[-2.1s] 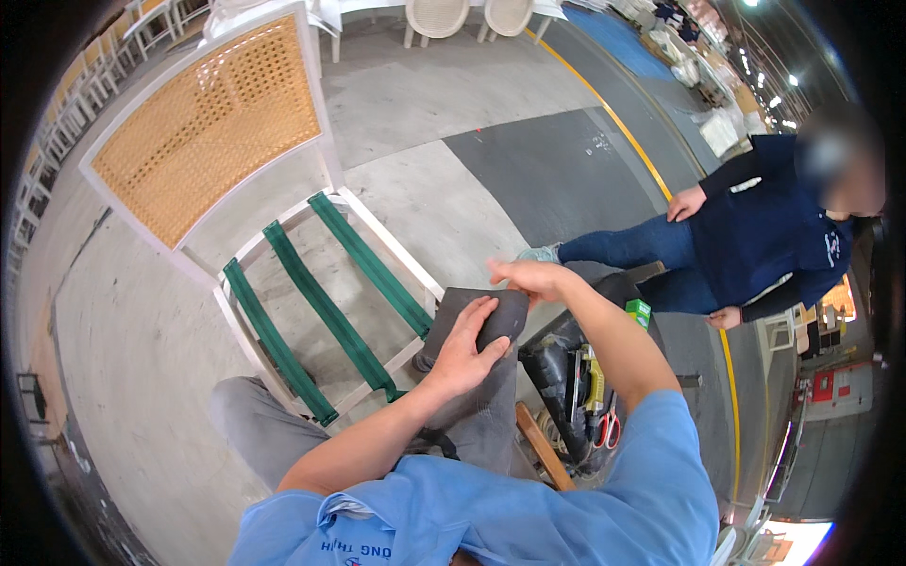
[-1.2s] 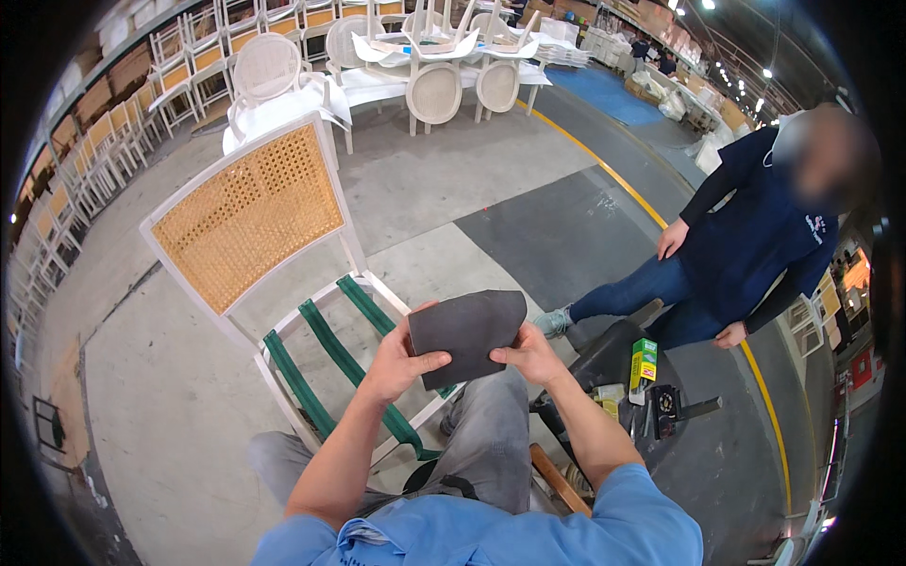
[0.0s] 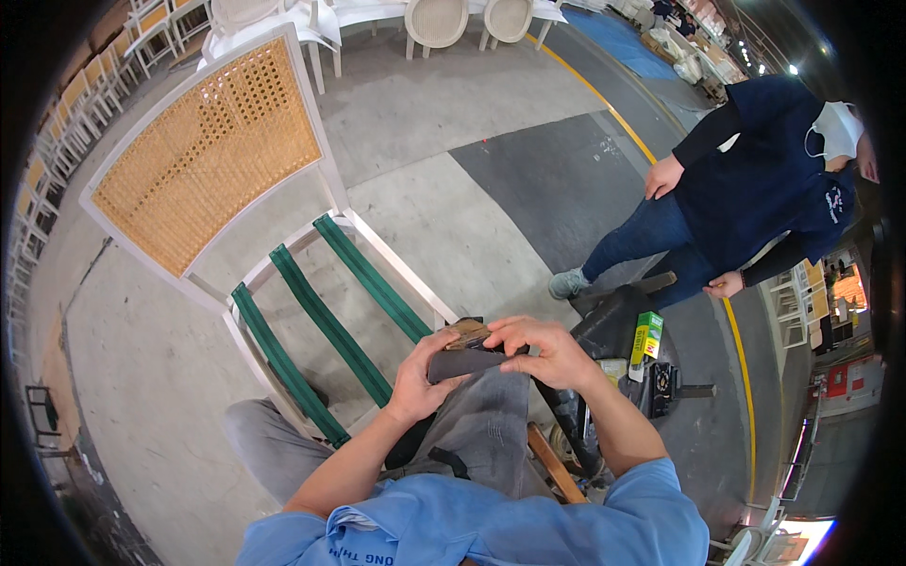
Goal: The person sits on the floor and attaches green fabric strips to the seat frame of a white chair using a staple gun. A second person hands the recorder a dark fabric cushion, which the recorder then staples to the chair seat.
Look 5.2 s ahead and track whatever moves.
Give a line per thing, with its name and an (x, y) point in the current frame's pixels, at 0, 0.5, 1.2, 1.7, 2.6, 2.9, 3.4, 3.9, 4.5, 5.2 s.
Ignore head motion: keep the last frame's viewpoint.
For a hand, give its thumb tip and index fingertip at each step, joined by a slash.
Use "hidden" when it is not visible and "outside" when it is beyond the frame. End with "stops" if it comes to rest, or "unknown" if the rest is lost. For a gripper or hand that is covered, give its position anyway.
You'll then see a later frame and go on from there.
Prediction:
dark fabric-covered pad: (466, 359) (464, 343) (459, 336) (452, 329) (490, 345) (499, 345) (502, 347) (505, 348) (483, 343) (398, 333)
yellow pneumatic staple gun: (612, 374) (612, 374) (612, 374) (612, 374) (600, 379) (556, 383) (545, 385) (539, 393) (549, 397) (599, 381)
left hand: (466, 376)/(457, 334) (461, 364)/(456, 334) (463, 325)/(456, 315) (446, 307)/(446, 301) (479, 336)/(461, 336) (489, 343)/(469, 340) (492, 345)/(472, 340) (487, 342)/(474, 342) (468, 330)/(459, 331) (351, 305)/(360, 305)
right hand: (504, 366)/(512, 350) (480, 333)/(486, 323) (467, 319)/(468, 310) (593, 316)/(591, 316) (583, 379)/(584, 360) (530, 395)/(530, 382) (517, 402)/(528, 382) (510, 412)/(518, 396) (528, 414)/(530, 394) (600, 380)/(612, 374)

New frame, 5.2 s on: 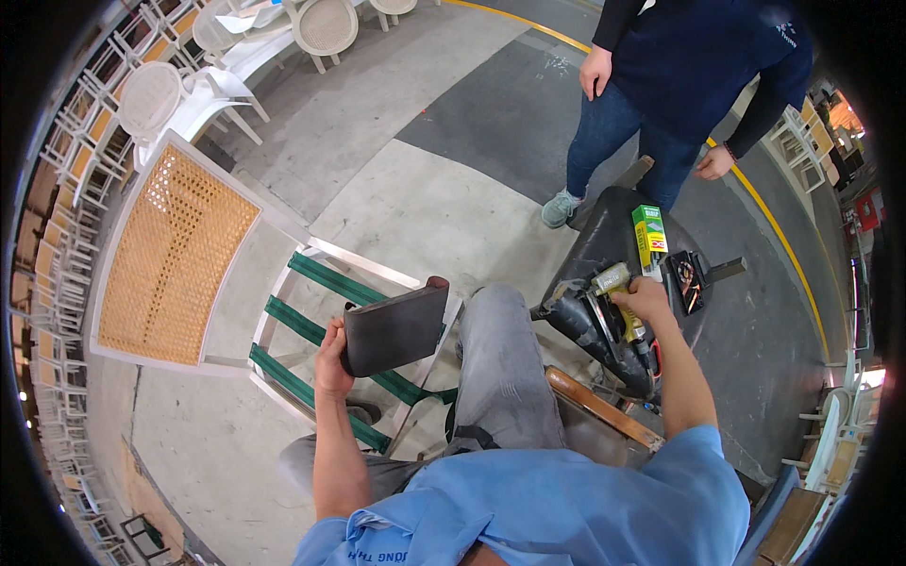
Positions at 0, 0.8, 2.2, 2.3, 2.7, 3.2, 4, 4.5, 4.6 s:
dark fabric-covered pad: (395, 330) (392, 336) (495, 346) (495, 345) (502, 342) (510, 340) (517, 340) stops
left hand: (342, 324)/(351, 319) (338, 355)/(350, 334) (462, 383)/(422, 346) (463, 384)/(423, 343) (494, 363)/(463, 318) (510, 336)/(496, 323) (526, 334)/(515, 314) (520, 338)/(524, 328) (518, 337)/(523, 326)
right hand: (620, 296)/(631, 285) (420, 291)/(408, 260) (547, 343)/(541, 299) (548, 341)/(541, 302) (538, 334)/(539, 312) (530, 331)/(539, 302) (530, 325)/(522, 304) (527, 320)/(519, 303) (530, 318)/(516, 296)

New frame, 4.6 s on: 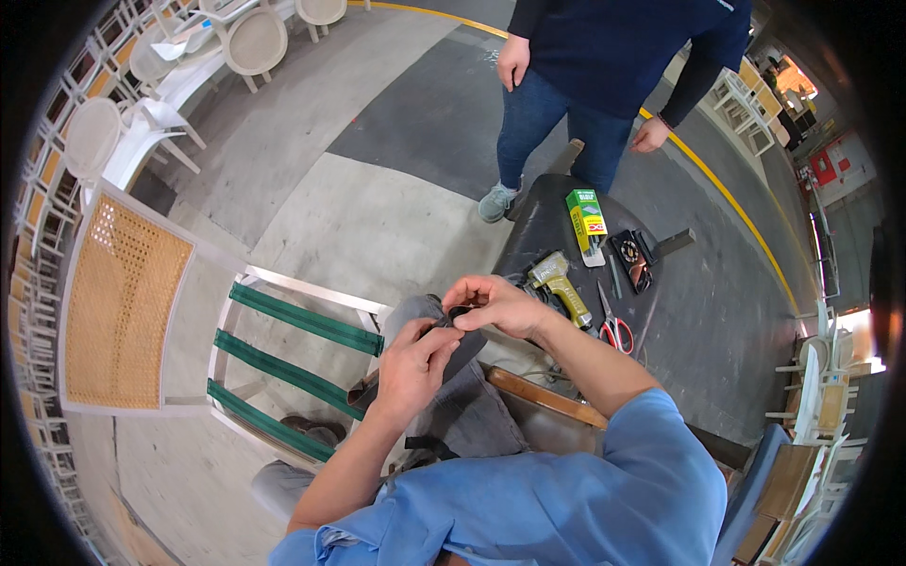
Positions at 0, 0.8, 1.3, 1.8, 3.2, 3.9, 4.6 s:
dark fabric-covered pad: (456, 351) (436, 361) (442, 358) (444, 360) (456, 346) (470, 333) (469, 328)
yellow pneumatic staple gun: (556, 284) (556, 284) (556, 284) (556, 284) (556, 286) (549, 321) (509, 338)
left hand: (451, 344)/(455, 332) (448, 335)/(430, 310) (454, 331)/(443, 306) (450, 333)/(448, 301) (457, 335)/(455, 325) (475, 339)/(473, 332) (474, 342)/(475, 336)
right hand: (462, 323)/(445, 302) (460, 326)/(445, 295) (469, 317)/(475, 312) (466, 320)/(469, 313) (557, 302)/(572, 285) (536, 344)/(533, 323) (510, 365)/(509, 330)

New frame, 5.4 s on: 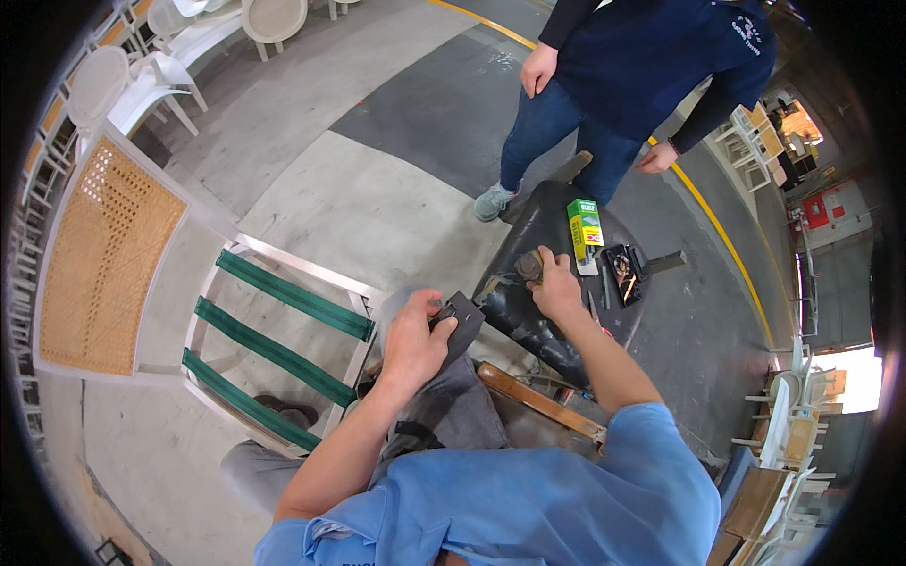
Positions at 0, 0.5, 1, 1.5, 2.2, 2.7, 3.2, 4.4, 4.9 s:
dark fabric-covered pad: (453, 331) (455, 334) (425, 342) (427, 345) (437, 342) (448, 333) (453, 327) (454, 331) (436, 341)
yellow pneumatic staple gun: (538, 277) (535, 284) (535, 284) (535, 284) (528, 281) (539, 317) (489, 333) (481, 360) (535, 282)
left hand: (449, 321)/(434, 294) (452, 320)/(434, 295) (428, 348)/(408, 310) (434, 342)/(430, 327) (442, 340)/(430, 325) (450, 347)/(435, 326) (453, 347)/(437, 325) (443, 341)/(450, 321) (422, 340)/(433, 321)
right hand: (532, 287)/(542, 248) (498, 323)/(497, 258) (454, 336)/(439, 292) (452, 324)/(432, 283) (519, 305)/(539, 281) (530, 337)/(525, 295) (488, 363)/(479, 308) (483, 383)/(474, 323) (540, 294)/(539, 250)

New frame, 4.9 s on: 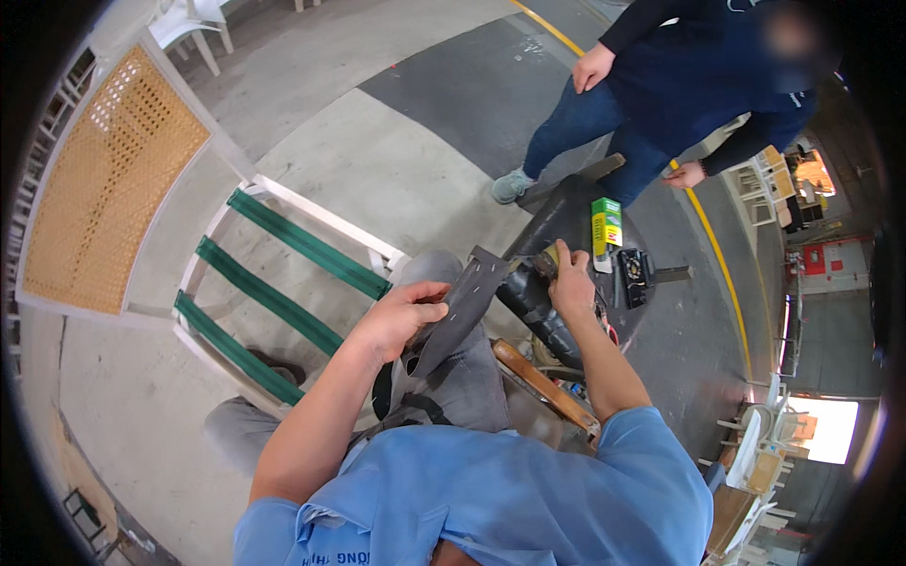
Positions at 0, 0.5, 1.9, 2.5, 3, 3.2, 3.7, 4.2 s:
dark fabric-covered pad: (459, 311) (452, 312) (440, 322) (452, 313) (449, 321) (450, 322) (450, 323) (438, 331)
left hand: (447, 308)/(456, 291) (443, 302)/(443, 286) (415, 334)/(391, 297) (394, 325)/(387, 293) (396, 318)/(390, 297) (395, 315)/(383, 287) (408, 333)/(389, 300) (418, 348)/(399, 327)
right hand: (555, 282)/(562, 240) (500, 304)/(500, 271) (416, 314)/(402, 301) (407, 316)/(393, 296) (398, 316)/(388, 315) (402, 312)/(401, 309) (409, 322)/(409, 317) (426, 323)/(414, 330)

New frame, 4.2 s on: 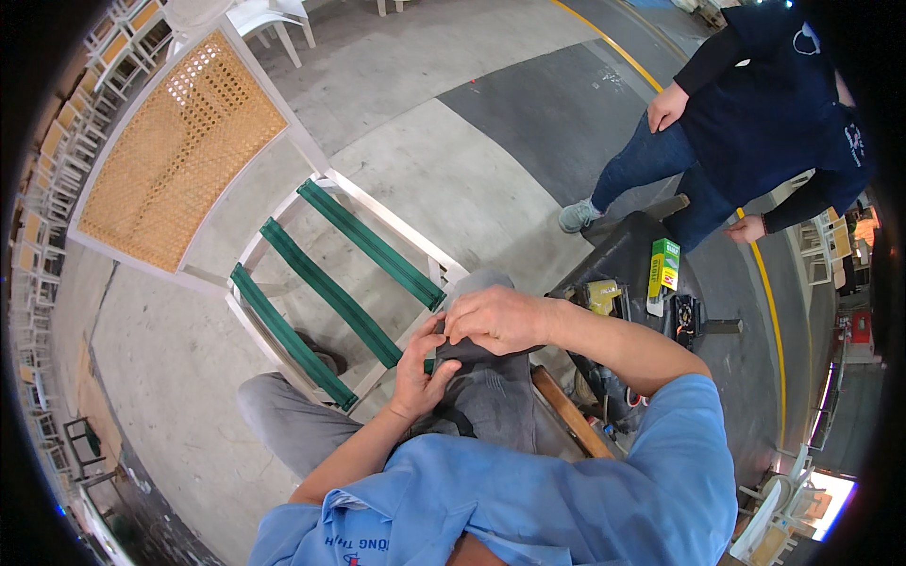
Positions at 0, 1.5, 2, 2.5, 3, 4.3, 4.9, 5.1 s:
dark fabric-covered pad: (481, 347) (510, 310) (520, 310) (524, 307) (525, 307) (479, 286) (443, 252) (466, 310)
yellow pneumatic staple gun: (603, 301) (620, 336) (553, 371) (548, 372) (573, 369) (599, 312) (641, 330) (641, 330)
left hand: (459, 360)/(444, 336) (471, 343)/(472, 316) (490, 339)/(492, 314) (496, 342)/(494, 316) (495, 347)/(493, 318) (414, 298)/(435, 282) (398, 317)/(406, 287) (414, 343)/(376, 281)
right hand: (471, 337)/(458, 341) (599, 340)/(608, 319) (524, 396)/(528, 375) (515, 395)/(526, 376) (536, 393)/(545, 364) (586, 323)/(624, 291) (456, 307)/(449, 262) (518, 335)/(501, 300)

